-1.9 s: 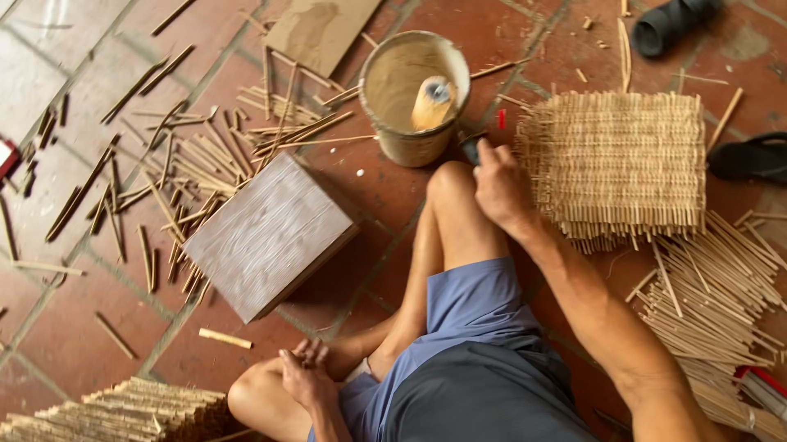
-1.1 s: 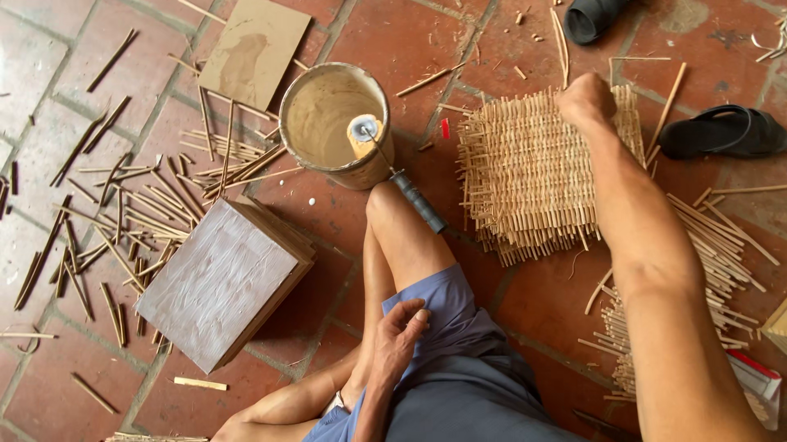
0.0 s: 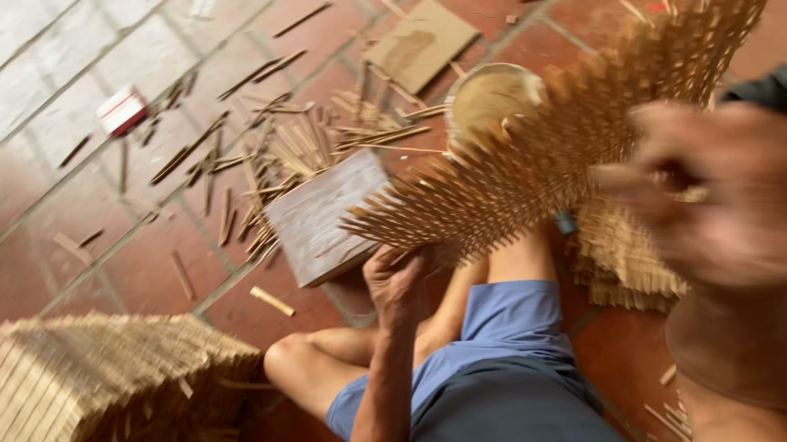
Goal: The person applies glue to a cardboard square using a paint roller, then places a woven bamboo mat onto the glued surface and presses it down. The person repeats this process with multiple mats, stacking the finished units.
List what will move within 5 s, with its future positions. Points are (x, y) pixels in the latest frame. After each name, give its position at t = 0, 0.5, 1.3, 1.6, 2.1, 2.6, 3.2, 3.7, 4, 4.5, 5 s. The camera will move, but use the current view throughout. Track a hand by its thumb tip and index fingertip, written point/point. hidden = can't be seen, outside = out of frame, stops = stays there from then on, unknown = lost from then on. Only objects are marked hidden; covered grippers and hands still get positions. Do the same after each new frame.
woven bamboo mat: (553, 153) (351, 222) (342, 241) (335, 219) (338, 217) (338, 214) stops
left hand: (424, 254)/(418, 238) (282, 312)/(276, 299) (275, 284)/(274, 278) (273, 255)/(271, 250) (279, 258)/(275, 254) (282, 259)/(276, 254) (294, 248)/(281, 236) (385, 217)/(409, 205) stops
right hand: (607, 176)/(623, 151) (444, 188)/(438, 187) (397, 217)/(399, 212) (395, 199)/(397, 191) (412, 193)/(412, 191) (402, 201)/(402, 199) (430, 220)/(437, 220) (428, 236)/(428, 231) (420, 237)/(423, 233) (427, 220)/(425, 216) (427, 214)/(421, 205)

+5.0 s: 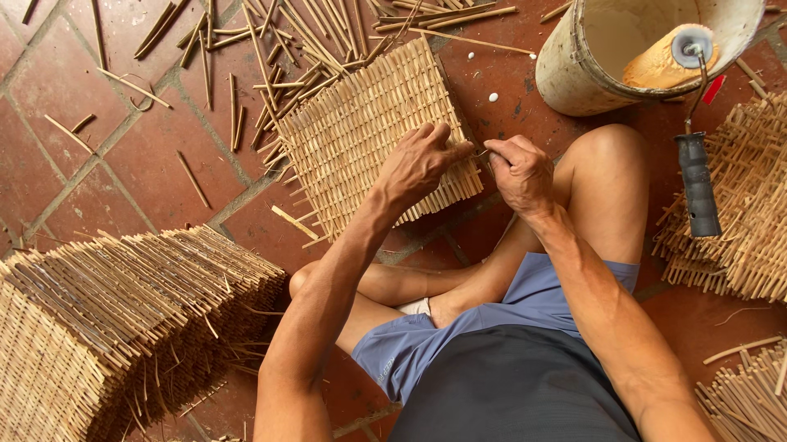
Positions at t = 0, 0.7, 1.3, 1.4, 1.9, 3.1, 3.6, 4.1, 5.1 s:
woven bamboo mat: (379, 138) (377, 138) (378, 137) (378, 137) (383, 134) (419, 191) (418, 188) (399, 195) (401, 192)
left hand: (443, 152)/(475, 144) (450, 154)/(472, 145) (417, 166)/(418, 148) (351, 169)/(341, 158) (318, 180)/(307, 174) (351, 237)/(353, 231) (349, 230)/(349, 227) (345, 239)/(344, 233) (337, 228)/(336, 222)
right hand: (495, 154)/(489, 142) (491, 177)/(484, 160) (495, 151)/(497, 142) (489, 129)/(489, 122) (465, 106)/(468, 99) (498, 182)/(499, 172) (494, 182)/(496, 171) (478, 191)/(488, 169) (479, 178)/(483, 167)

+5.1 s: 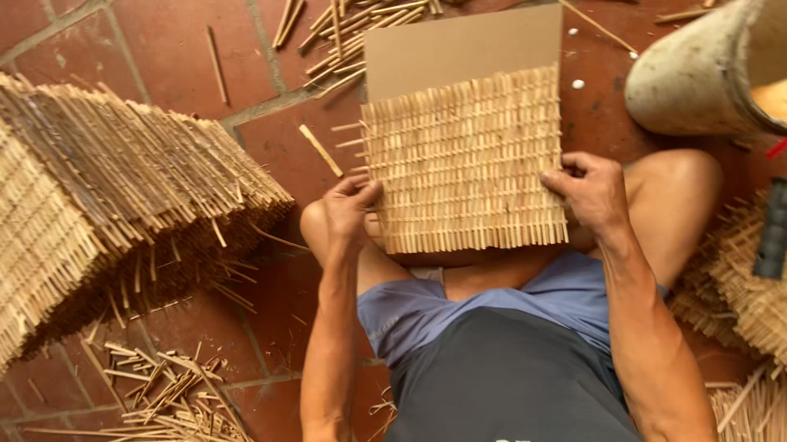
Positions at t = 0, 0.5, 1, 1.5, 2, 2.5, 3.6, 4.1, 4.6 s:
woven bamboo mat: (465, 162) (495, 131) (527, 127) (472, 151) (450, 164) (451, 95) (442, 110) (458, 108) (456, 114)
left hand: (376, 180)/(375, 173) (309, 163)/(306, 145) (298, 163)/(294, 136) (312, 196)/(307, 182) (344, 216)/(345, 208) (355, 123)/(353, 110) (417, 119)/(404, 96) (501, 120)/(498, 74) (306, 49)/(311, 57)
right hand: (547, 172)/(551, 162) (669, 104)/(683, 77) (705, 72)/(718, 58) (648, 155)/(648, 121) (582, 165)/(564, 146) (544, 101)/(545, 87) (485, 112)/(488, 116) (561, 83)/(563, 87) (548, 226)/(555, 223)

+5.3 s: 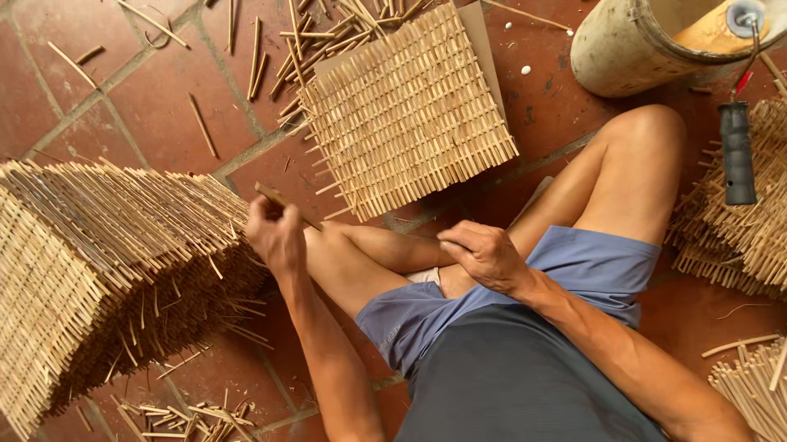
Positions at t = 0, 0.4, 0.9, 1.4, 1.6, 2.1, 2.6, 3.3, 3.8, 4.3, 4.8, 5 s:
woven bamboo mat: (406, 113) (406, 113) (403, 112) (405, 112) (408, 108) (407, 109) (408, 109) (409, 110) (412, 112) (421, 117) stops
flat bamboo stick: (287, 206) (501, 191) (512, 193) (505, 188) (498, 196) (491, 191) (466, 196) (448, 207) (439, 211) (418, 213) (412, 217) (408, 222)
left hand: (296, 204)/(294, 201) (462, 137)/(453, 102) (476, 109)/(471, 66) (478, 107)/(473, 64) (478, 107)/(474, 65) (480, 106)/(476, 63) (458, 114)/(450, 66) (462, 115)/(452, 68) (454, 108)/(442, 59) (433, 133)/(419, 83) stops
right hand: (444, 246)/(443, 236) (502, 217)/(504, 199) (515, 208)/(519, 196) (512, 216)/(517, 205) (504, 218)/(507, 207) (495, 207)/(497, 198) (478, 215)/(480, 205) (459, 226)/(462, 221) (447, 231)/(448, 222) (425, 231)/(429, 224) (418, 237)/(424, 233) (416, 243)/(422, 240)

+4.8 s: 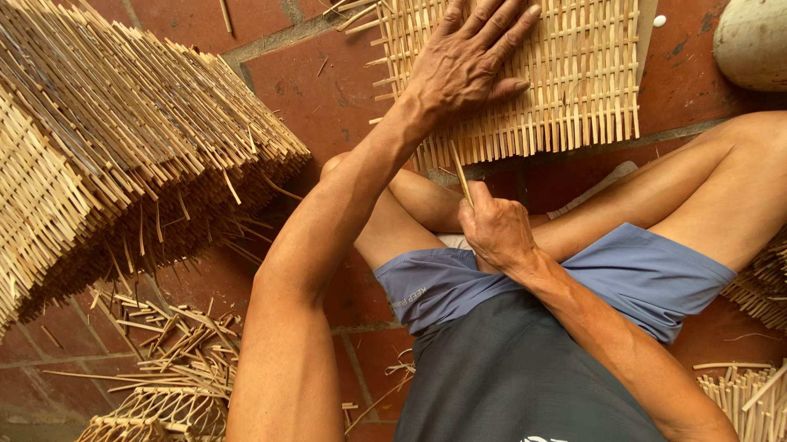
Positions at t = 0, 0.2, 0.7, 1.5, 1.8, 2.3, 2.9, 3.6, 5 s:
woven bamboo mat: (512, 55) (513, 53) (509, 51) (499, 56) (492, 55) (487, 58) (489, 55) (498, 45) (504, 147)
flat bamboo stick: (462, 177) (457, 183) (442, 181) (567, 183) (587, 178) (580, 175) (587, 169) (595, 161) (595, 161)
left hand: (531, 84)/(532, 6) (530, 83)/(532, 4) (532, 85)/(540, 12) (529, 88)/(543, 9) (597, 94)/(620, 20) (591, 98)/(608, 31) (396, 37)/outside (386, 71)/(358, 41) (376, 166)/(380, 147)
right hand: (465, 203)/(473, 200) (463, 211)/(469, 208) (449, 208)/(458, 204) (560, 212)/(565, 200) (584, 205)/(591, 195) (582, 204)/(589, 192) (639, 137)/(643, 131) (615, 109)/(618, 104) (651, 220)/(639, 201)

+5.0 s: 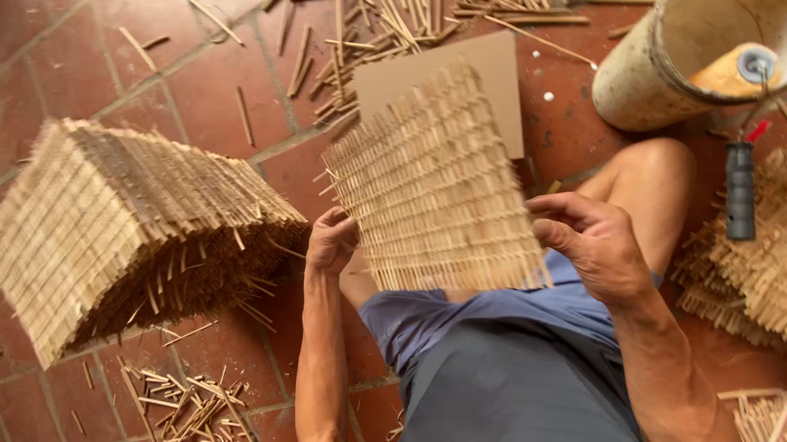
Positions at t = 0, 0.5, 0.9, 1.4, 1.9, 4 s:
woven bamboo mat: (437, 190) (378, 176) (259, 203) (19, 195) (64, 190) hidden
left hand: (350, 219)/(353, 206) (270, 262)/(265, 249) (156, 316)/(151, 303) outside (6, 250)/outside (445, 233)/(445, 240)
right hand: (544, 225)/(535, 213) (501, 163)/(495, 153) (370, 152)/(361, 138) (93, 127)/(84, 115) (137, 145)/(130, 139) unknown

